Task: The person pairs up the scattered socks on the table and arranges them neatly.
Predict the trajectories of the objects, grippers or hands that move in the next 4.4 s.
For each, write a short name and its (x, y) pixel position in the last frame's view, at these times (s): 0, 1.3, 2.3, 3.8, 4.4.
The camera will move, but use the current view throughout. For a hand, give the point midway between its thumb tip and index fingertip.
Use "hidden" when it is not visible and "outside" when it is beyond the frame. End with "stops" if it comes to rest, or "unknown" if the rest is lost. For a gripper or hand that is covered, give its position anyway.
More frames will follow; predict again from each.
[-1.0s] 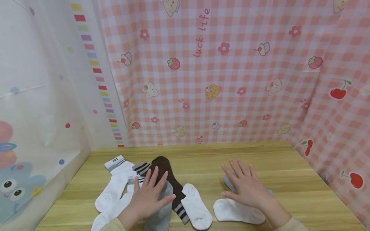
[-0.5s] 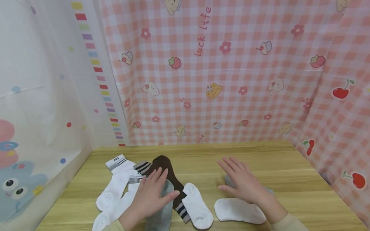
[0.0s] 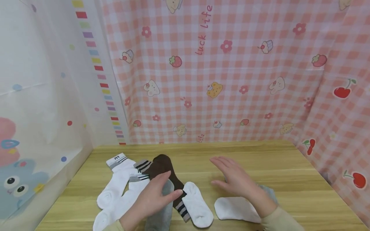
left hand: (176, 177) (186, 202) (192, 215) (189, 212) (186, 209)
right hand: (209, 168) (194, 176) (185, 180) (196, 177) (198, 175)

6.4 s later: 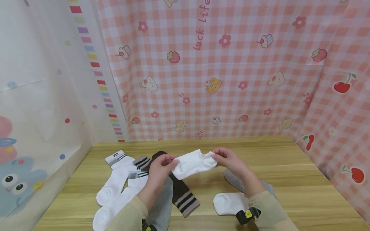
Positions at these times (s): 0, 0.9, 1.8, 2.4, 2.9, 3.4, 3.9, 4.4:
white ankle sock: (194, 164) (197, 149) (199, 156) (198, 159) stops
left hand: (177, 157) (181, 140) (184, 147) (183, 152) (183, 152) (182, 150) (187, 148) (193, 151)
right hand: (209, 154) (213, 144) (213, 152) stops

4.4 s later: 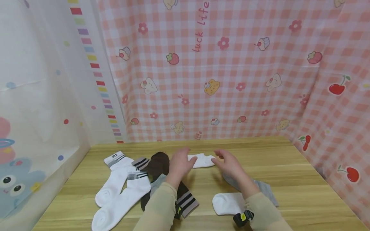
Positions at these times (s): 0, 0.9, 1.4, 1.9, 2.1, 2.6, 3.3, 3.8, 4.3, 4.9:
white ankle sock: (230, 203) (230, 203) (230, 203) (230, 203) (230, 203) (230, 203) (230, 203) (237, 202) stops
left hand: (192, 151) (202, 157) (207, 162) (211, 168) (213, 171) (215, 178) (216, 188) (216, 196) (217, 198) (216, 199)
right hand: (211, 153) (215, 155) (218, 157) (226, 163) (229, 166) (236, 176) (243, 192) (246, 199) stops

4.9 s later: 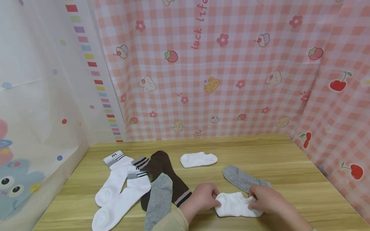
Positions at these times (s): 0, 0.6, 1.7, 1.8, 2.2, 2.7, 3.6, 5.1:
white ankle sock: (237, 205) (233, 197) (227, 183) (226, 182) (221, 179) (214, 177) (207, 171) (199, 156)
left hand: (216, 198) (214, 188) (206, 175) (205, 174) (200, 172) (195, 169) (188, 164) (182, 150)
right hand: (246, 199) (243, 192) (237, 176) (236, 175) (231, 172) (225, 168) (220, 162) (212, 151)

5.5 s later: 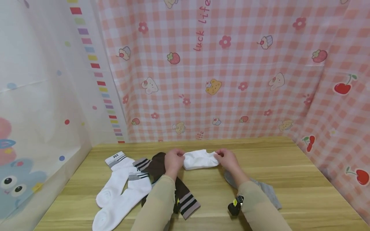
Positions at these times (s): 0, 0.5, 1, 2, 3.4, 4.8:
white ankle sock: (201, 159) (200, 160) (200, 161) (201, 160) (199, 159) (198, 149)
left hand: (183, 154) (182, 156) (181, 157) (183, 154) (196, 171) (195, 160)
right hand: (213, 153) (213, 154) (213, 155) (213, 153) (205, 166) (204, 158)

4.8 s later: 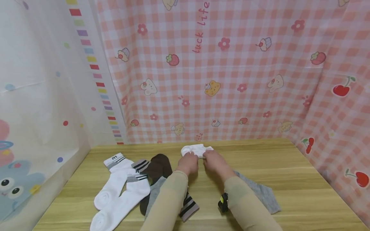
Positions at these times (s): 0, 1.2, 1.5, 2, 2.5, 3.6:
left hand: (194, 161) (195, 159) (195, 155) (193, 151) (196, 153) (214, 159)
right hand: (203, 159) (202, 158) (202, 157) (202, 154) (205, 154) (222, 161)

